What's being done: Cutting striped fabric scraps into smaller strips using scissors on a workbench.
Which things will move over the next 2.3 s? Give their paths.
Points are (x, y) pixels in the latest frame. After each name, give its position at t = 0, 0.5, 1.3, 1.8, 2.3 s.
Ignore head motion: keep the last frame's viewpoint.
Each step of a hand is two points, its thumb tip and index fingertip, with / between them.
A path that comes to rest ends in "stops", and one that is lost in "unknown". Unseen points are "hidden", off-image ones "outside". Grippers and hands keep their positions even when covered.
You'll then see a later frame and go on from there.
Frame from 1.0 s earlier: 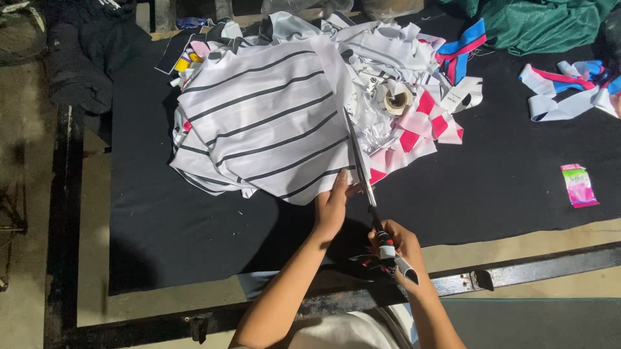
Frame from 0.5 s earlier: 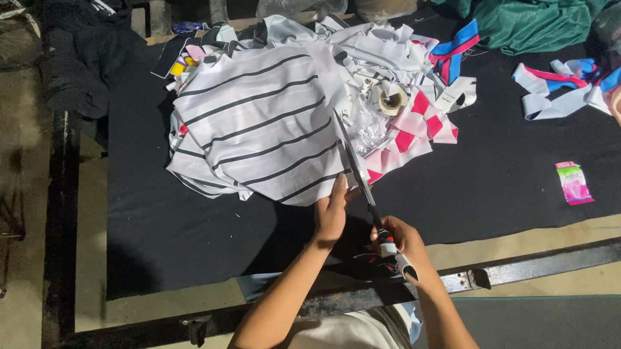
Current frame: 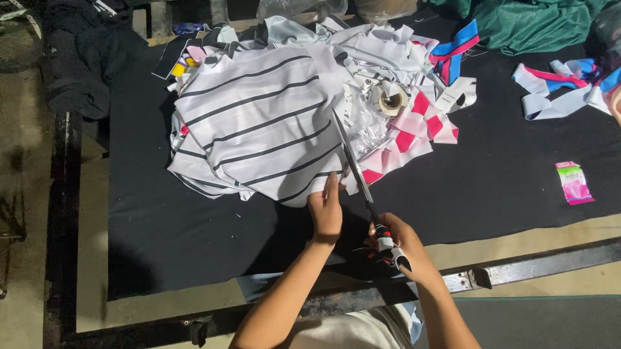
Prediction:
left hand: (334, 175)/(345, 182) (339, 179)/(344, 190) (343, 181)/(348, 196) (342, 181)/(342, 203) (343, 181)/(342, 206)
right hand: (373, 237)/(372, 238) (370, 248)/(368, 250) (366, 235)/(363, 244) (365, 234)/(362, 241) (365, 232)/(372, 242)

